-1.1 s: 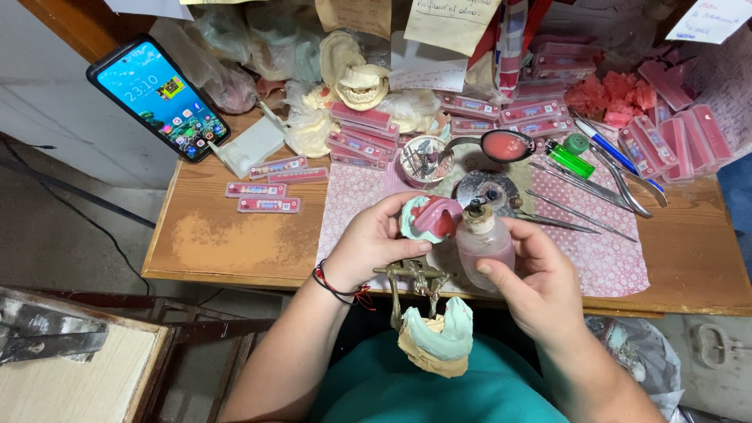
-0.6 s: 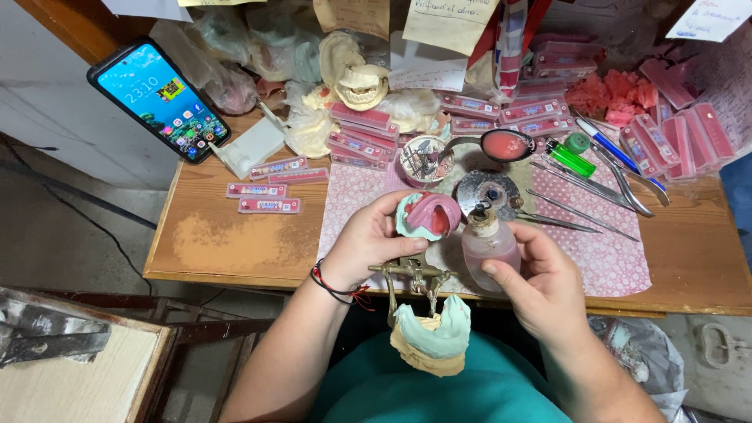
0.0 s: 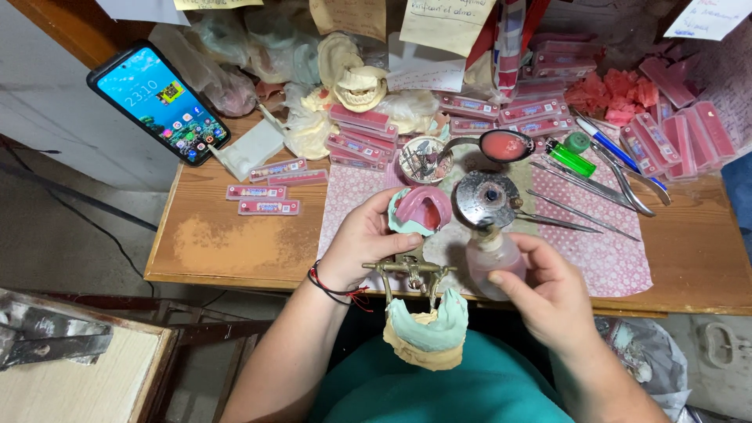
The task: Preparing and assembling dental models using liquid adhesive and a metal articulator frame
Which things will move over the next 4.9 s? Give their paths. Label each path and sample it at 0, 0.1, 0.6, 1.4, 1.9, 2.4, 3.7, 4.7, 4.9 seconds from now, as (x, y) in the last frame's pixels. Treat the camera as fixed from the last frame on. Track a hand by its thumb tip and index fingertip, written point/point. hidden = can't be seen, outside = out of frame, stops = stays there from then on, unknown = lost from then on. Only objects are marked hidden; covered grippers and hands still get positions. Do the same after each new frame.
translucent plastic bottle with nozzle: (495, 263) (510, 252) (520, 244) (520, 243) (520, 247) (477, 251) (483, 245) (506, 248) (522, 248)
right hand: (493, 280)/(501, 241) (508, 269)/(516, 231) (536, 242)/(534, 224) (539, 240)/(534, 224) (536, 255)/(535, 227) (473, 279)/(487, 225) (479, 263)/(491, 221) (505, 263)/(512, 228) (535, 240)/(523, 223)

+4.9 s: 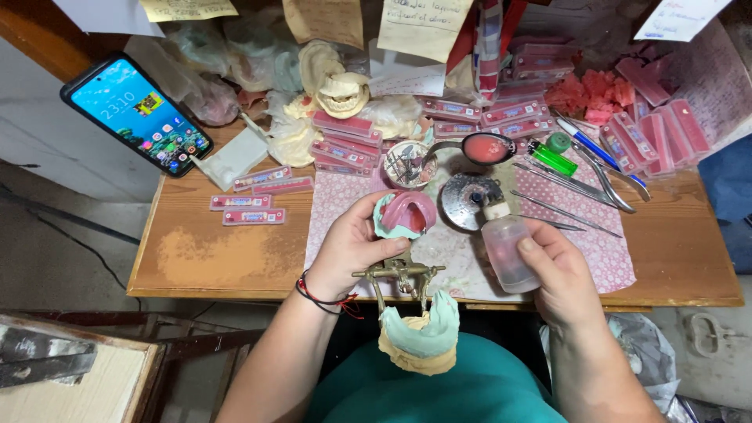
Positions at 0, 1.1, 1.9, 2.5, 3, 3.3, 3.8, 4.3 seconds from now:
metal articulator with dental models: (399, 273) (401, 273) (398, 277) (400, 275) (395, 270) (396, 255) (389, 245) (396, 239)
translucent plastic bottle with nozzle: (509, 249) (496, 253) (446, 259) (472, 246) (536, 247) (678, 231) (695, 233) (695, 233)
left hand: (407, 244)/(396, 192) (411, 248)/(399, 194) (417, 249)/(407, 193) (412, 248)/(402, 195) (402, 242)/(378, 187) (391, 226)/(367, 183) (383, 215)/(346, 173) (385, 214)/(335, 161)
right hand: (521, 240)/(510, 224) (506, 267)/(512, 222) (445, 285)/(442, 234) (476, 262)/(476, 219) (535, 266)/(551, 218) (668, 247)/(707, 216) (724, 250)/outside (458, 349)/(458, 227)

